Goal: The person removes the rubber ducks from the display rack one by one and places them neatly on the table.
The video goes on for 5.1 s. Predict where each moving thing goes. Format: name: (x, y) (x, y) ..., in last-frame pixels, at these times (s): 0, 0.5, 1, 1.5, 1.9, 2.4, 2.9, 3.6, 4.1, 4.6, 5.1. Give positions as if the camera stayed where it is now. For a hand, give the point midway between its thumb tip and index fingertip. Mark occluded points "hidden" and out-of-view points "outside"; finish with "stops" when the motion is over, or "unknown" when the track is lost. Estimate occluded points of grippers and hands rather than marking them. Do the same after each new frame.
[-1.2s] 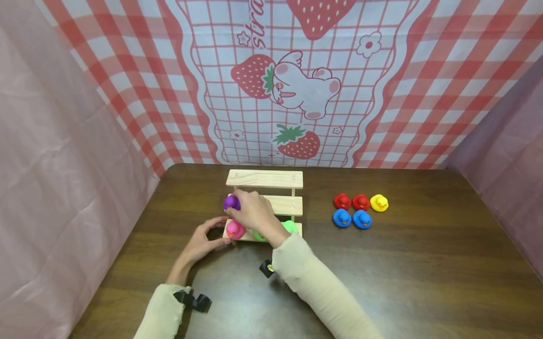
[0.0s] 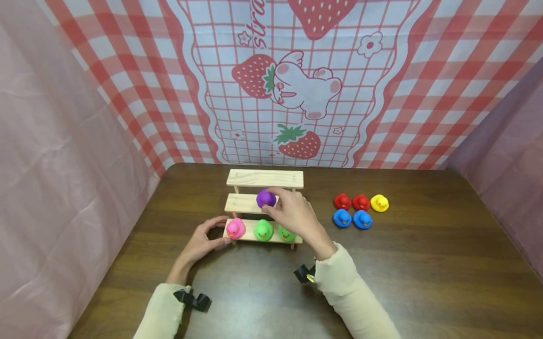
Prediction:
purple rubber duck: (266, 200) (295, 202) (320, 202) (358, 204) (384, 208) (385, 217) stops
right hand: (268, 201) (299, 202) (325, 203) (361, 204) (388, 207) (389, 216) (388, 219) (385, 211) (350, 210) (309, 218) (291, 229)

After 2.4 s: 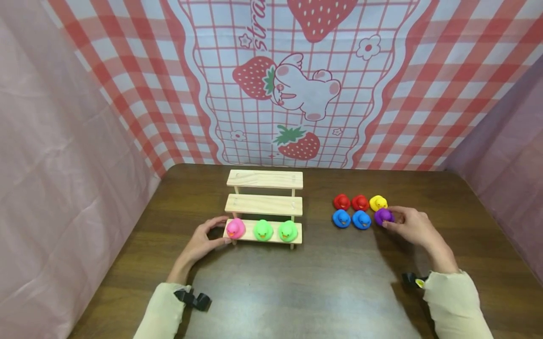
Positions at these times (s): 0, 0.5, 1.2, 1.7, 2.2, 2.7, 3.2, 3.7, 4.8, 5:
green rubber duck: (288, 231) (288, 231) (288, 231) (288, 231) (288, 231) (288, 231) (288, 232) (289, 231) (339, 232) (341, 235)
right hand: (388, 216) (386, 219) (384, 211) (349, 210) (309, 218) (291, 228) (289, 232) (292, 231) (341, 233) (344, 235)

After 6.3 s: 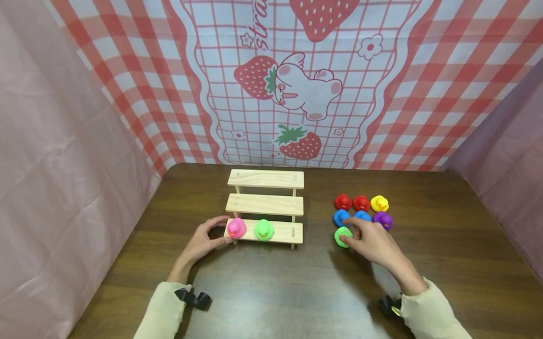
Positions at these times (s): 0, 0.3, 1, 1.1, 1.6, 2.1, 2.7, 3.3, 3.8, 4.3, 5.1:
green rubber duck: (264, 231) (264, 231) (264, 231) (264, 231) (264, 231) (264, 230) (264, 230) (278, 230) (308, 226) (336, 224) (367, 232)
right hand: (345, 229) (334, 226) (299, 222) (295, 223) (280, 225) (268, 229) (268, 230) (282, 231) (312, 228) (339, 225) (370, 232)

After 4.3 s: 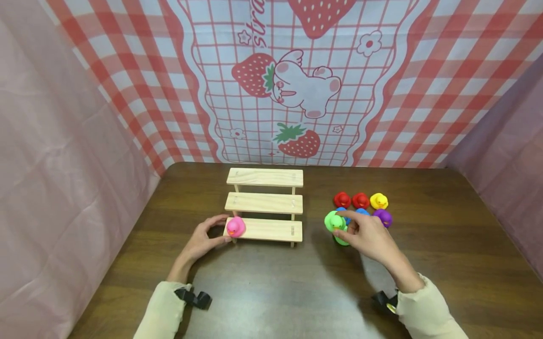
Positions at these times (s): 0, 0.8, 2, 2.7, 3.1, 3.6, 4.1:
green rubber duck: (335, 222) (366, 230) (364, 237) stops
right hand: (339, 223) (369, 230) (369, 234) (338, 223) (314, 221) (287, 223) (270, 224)

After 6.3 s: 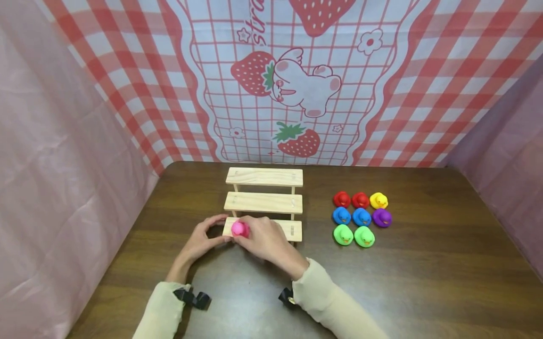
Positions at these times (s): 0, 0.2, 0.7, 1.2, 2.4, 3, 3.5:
pink rubber duck: (240, 229) (245, 229) (269, 229) (295, 228) (366, 225) (388, 232) (387, 237)
right hand: (242, 230) (247, 230) (270, 229) (296, 228) (369, 226) (390, 231) (390, 237)

